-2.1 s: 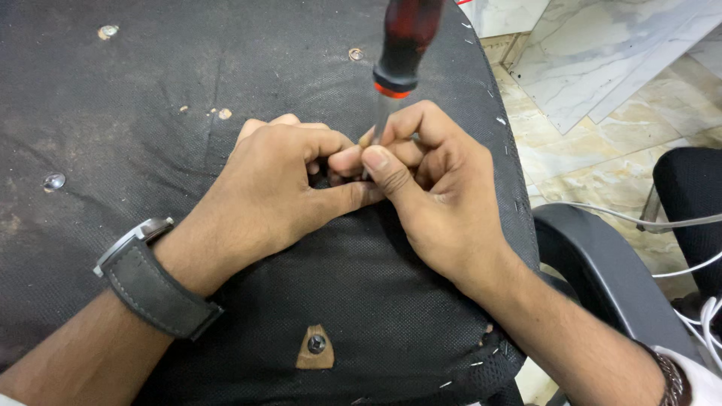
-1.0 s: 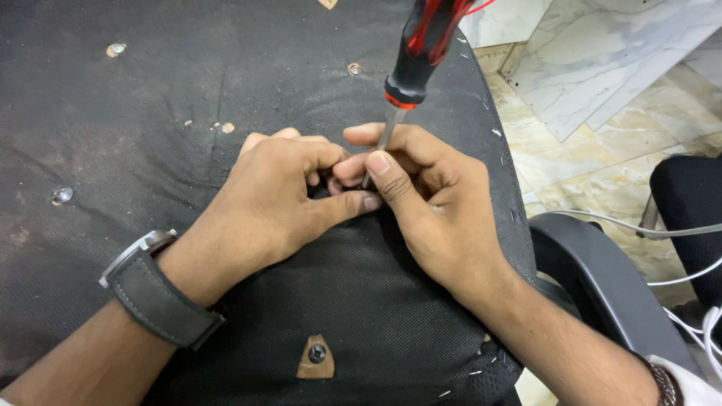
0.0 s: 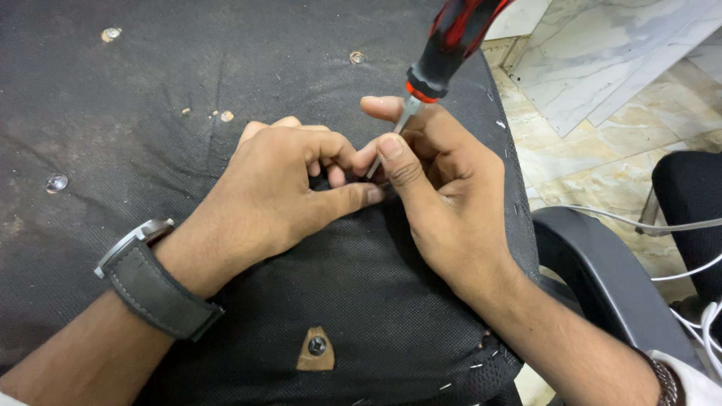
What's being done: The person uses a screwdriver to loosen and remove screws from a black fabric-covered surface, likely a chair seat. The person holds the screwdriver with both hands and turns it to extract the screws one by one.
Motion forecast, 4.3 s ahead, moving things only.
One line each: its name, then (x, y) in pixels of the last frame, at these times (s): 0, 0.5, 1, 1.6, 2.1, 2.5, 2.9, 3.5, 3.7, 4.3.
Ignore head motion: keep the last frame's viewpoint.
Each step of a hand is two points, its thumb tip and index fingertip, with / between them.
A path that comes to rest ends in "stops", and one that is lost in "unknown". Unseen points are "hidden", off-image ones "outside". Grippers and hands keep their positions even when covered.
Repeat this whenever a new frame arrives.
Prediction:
red and black screwdriver: (435, 65) (432, 66) (429, 72) (406, 84) (402, 87) (399, 88) (391, 87) (390, 93) (388, 95) (419, 77)
left hand: (375, 200)/(356, 183) (376, 200)/(356, 190) (379, 204)/(352, 194) (377, 201)/(339, 196) (380, 199)/(348, 194) (377, 196)/(338, 192) (376, 198)/(331, 204) (370, 199)/(329, 202) (369, 197)/(328, 201) (373, 202)/(349, 187)
right hand: (388, 145)/(374, 105) (383, 140)/(367, 109) (387, 146)/(388, 149) (368, 158)/(382, 156) (363, 163)/(379, 156) (366, 165)/(364, 163) (364, 164)/(378, 159) (360, 166)/(377, 162) (360, 169)/(377, 164) (372, 156)/(374, 158)

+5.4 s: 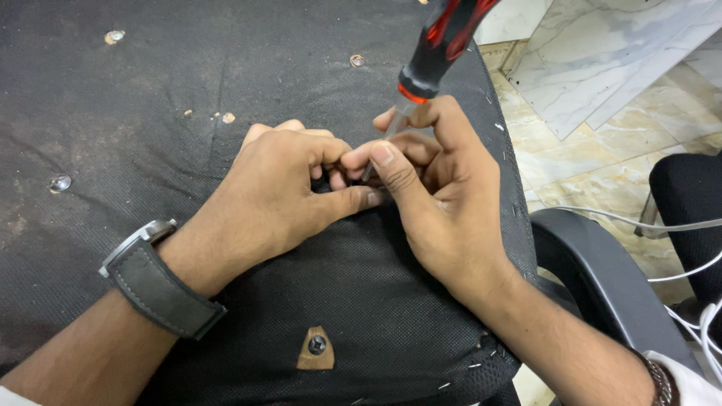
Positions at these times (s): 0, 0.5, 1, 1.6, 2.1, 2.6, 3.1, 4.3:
red and black screwdriver: (426, 68) (429, 84) (411, 79) (424, 87) (426, 87) (428, 86) (464, 102) (470, 103)
left hand: (374, 202)/(353, 189) (372, 192)/(347, 194) (379, 194)/(352, 188) (376, 195)/(350, 193) (359, 196)/(348, 193) (361, 194)/(345, 197) (372, 202)/(355, 195) (365, 205)/(350, 202)
right hand: (379, 146)/(385, 121) (370, 152)/(384, 147) (371, 158)/(377, 138) (372, 158)/(373, 164) (374, 157)/(368, 162) (367, 158)/(373, 141) (378, 149)/(372, 147) (393, 142)/(378, 143)

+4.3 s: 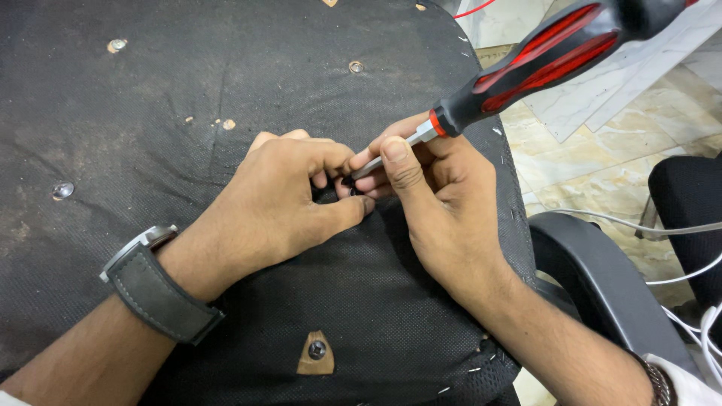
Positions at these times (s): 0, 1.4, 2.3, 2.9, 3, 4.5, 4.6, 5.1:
red and black screwdriver: (469, 106) (482, 100) (480, 103) (479, 106) (487, 103) (441, 77) (440, 77) (454, 71)
left hand: (366, 207)/(350, 204) (365, 202)/(358, 198) (358, 199)/(352, 198) (355, 197)/(352, 189) (357, 195)/(361, 176) (359, 201)/(362, 188) (359, 204)/(357, 194) (371, 206)/(364, 188)
right hand: (393, 145)/(378, 146) (407, 137)/(385, 145) (408, 136)/(387, 148) (408, 136)/(386, 146) (411, 134)/(388, 144) (384, 153)/(368, 144) (380, 157)/(368, 154) (387, 144)/(380, 152)

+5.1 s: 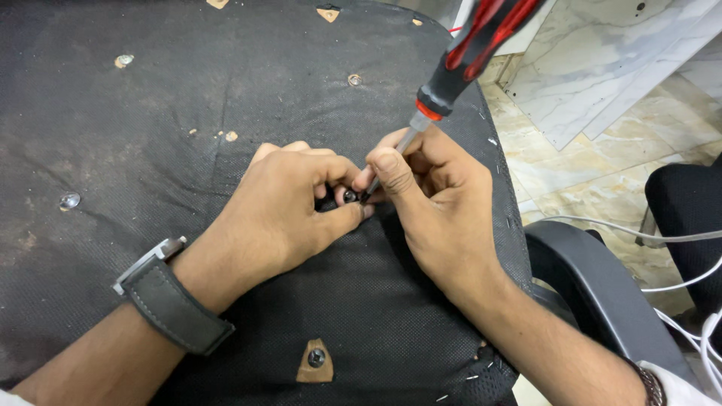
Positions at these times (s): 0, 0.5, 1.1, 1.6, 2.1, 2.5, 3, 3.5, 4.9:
red and black screwdriver: (446, 85) (445, 93) (453, 100) (457, 98) stops

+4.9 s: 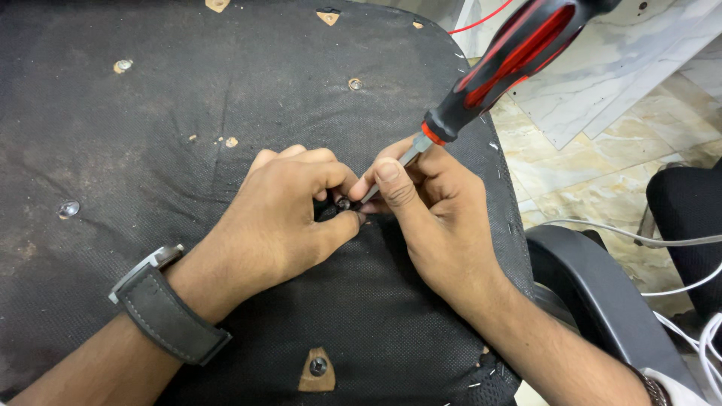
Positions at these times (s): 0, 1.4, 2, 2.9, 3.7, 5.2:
red and black screwdriver: (456, 109) (421, 111) (419, 119) (423, 109) (415, 117) (409, 109)
left hand: (361, 225)/(353, 211) (370, 217)/(352, 201) (367, 224)/(343, 206) (369, 211)/(350, 195) (367, 213)/(350, 205) (362, 215)/(342, 202)
right hand: (386, 165)/(372, 172) (384, 170)/(369, 166) (380, 172)/(378, 171) (388, 163)/(381, 161) (380, 157)/(367, 160) (370, 167)/(359, 157)

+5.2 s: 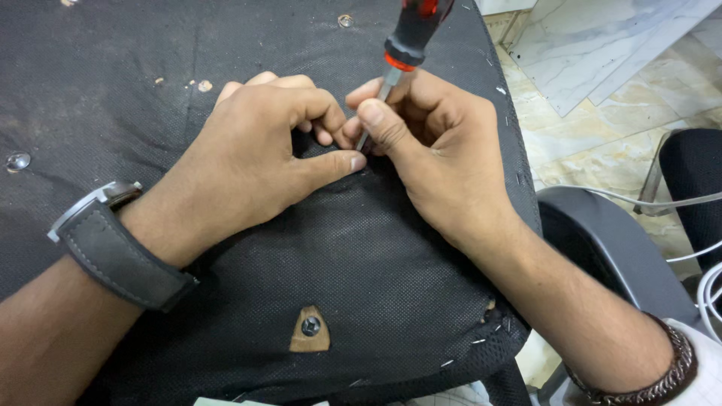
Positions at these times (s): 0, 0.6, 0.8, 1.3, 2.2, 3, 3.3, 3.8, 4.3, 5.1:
red and black screwdriver: (412, 34) (401, 30) (404, 29) (412, 36) (413, 27) (410, 36) (409, 39) (407, 45) (408, 45) (395, 29)
right hand: (367, 106)/(356, 97) (362, 111)/(385, 115) (377, 105)/(360, 96) (377, 101)/(356, 91) (379, 102)/(363, 101) (371, 112)/(369, 116) (371, 112)/(357, 104) (364, 116)/(366, 130) (364, 123)/(379, 125) (374, 108)/(350, 106)

